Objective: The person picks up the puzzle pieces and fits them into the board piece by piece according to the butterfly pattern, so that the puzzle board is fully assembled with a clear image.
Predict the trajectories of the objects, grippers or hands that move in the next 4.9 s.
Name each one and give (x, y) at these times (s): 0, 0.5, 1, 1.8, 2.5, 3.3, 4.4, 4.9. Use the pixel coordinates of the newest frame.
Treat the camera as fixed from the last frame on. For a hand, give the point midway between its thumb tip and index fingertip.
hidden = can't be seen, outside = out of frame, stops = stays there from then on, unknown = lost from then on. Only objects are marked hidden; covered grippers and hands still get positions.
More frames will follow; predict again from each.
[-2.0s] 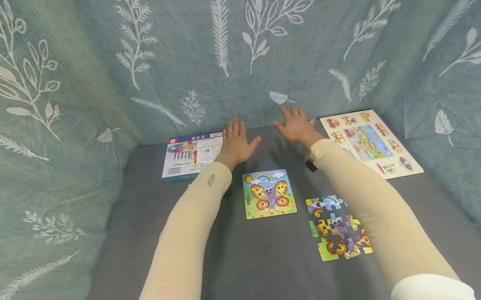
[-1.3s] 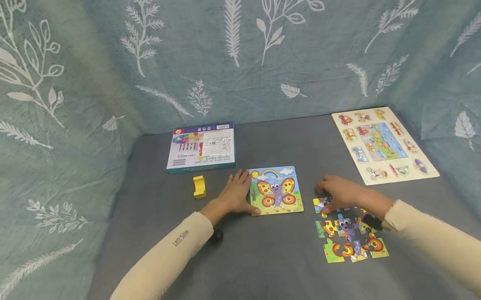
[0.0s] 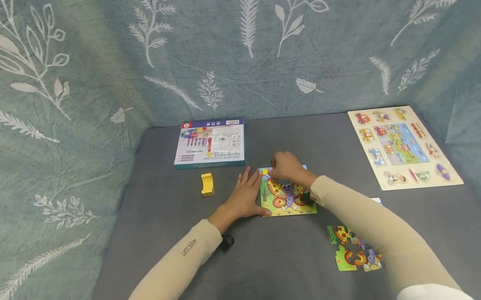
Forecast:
rainbow puzzle piece: (352, 211) (352, 211) (352, 211) (311, 179) (282, 173) stops
cloud corner puzzle piece: (376, 201) (376, 201) (376, 201) (376, 201) (376, 201) hidden (376, 203) (319, 175)
right hand: (262, 172) (262, 172) (328, 185) (299, 176) (272, 170) (305, 167) (361, 201) (308, 172)

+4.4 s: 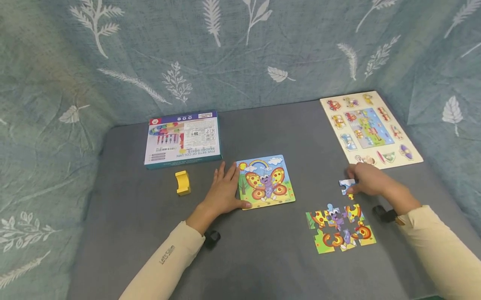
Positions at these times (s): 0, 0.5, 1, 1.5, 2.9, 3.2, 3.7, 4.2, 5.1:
cloud corner puzzle piece: (348, 187) (293, 164) (275, 165) stops
tree and wing puzzle piece: (316, 219) (316, 219) (316, 219) (316, 219) (313, 218) (312, 216) (304, 201) (250, 181) (249, 182)
right hand: (335, 185) (284, 162) (266, 163) (265, 163) (307, 217) (301, 215) (290, 203) (242, 179) (244, 178)

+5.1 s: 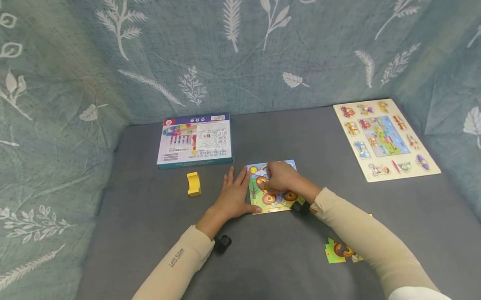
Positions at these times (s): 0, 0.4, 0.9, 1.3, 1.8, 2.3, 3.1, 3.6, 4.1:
butterfly face puzzle piece: hidden hidden (348, 224) (346, 223) (342, 219) (280, 185) stops
right hand: (254, 182) (283, 186) (331, 221) (332, 221) (331, 218) (279, 179) (266, 180) (315, 191) (353, 220)

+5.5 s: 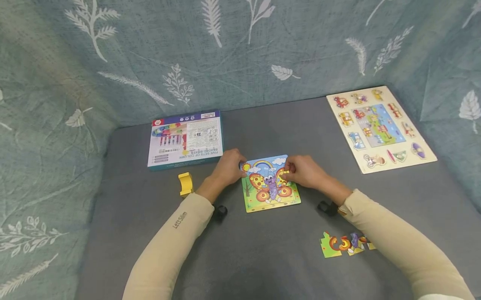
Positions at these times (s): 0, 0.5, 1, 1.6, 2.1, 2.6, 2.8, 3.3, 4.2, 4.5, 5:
green grass corner puzzle piece: (331, 246) (331, 246) (331, 246) (331, 246) (331, 246) (329, 245) (315, 224) (259, 196) (257, 201) stops
right hand: (274, 175) (274, 175) (271, 177) (281, 170) (323, 236) (319, 242) (306, 223) (252, 193) (256, 196) (318, 220) (339, 242)

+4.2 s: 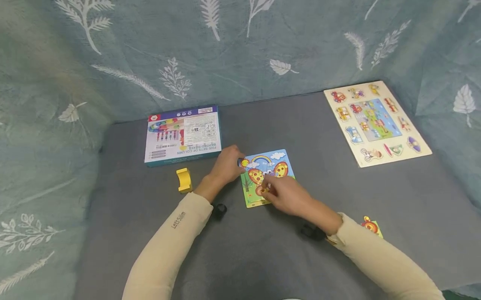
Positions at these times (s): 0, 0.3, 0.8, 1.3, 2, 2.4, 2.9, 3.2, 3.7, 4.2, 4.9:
butterfly body puzzle piece: (350, 238) (350, 238) (350, 235) (315, 201) (272, 187) (273, 190) stops
orange wing corner puzzle piece: (371, 227) (371, 227) (371, 227) (371, 227) (371, 227) (371, 227) hidden hidden hidden (377, 228) (351, 213)
right hand: (255, 191) (316, 214) (337, 235) (301, 201) (267, 185) (266, 181) (265, 182) (266, 181) (306, 187) (354, 224) (336, 208)

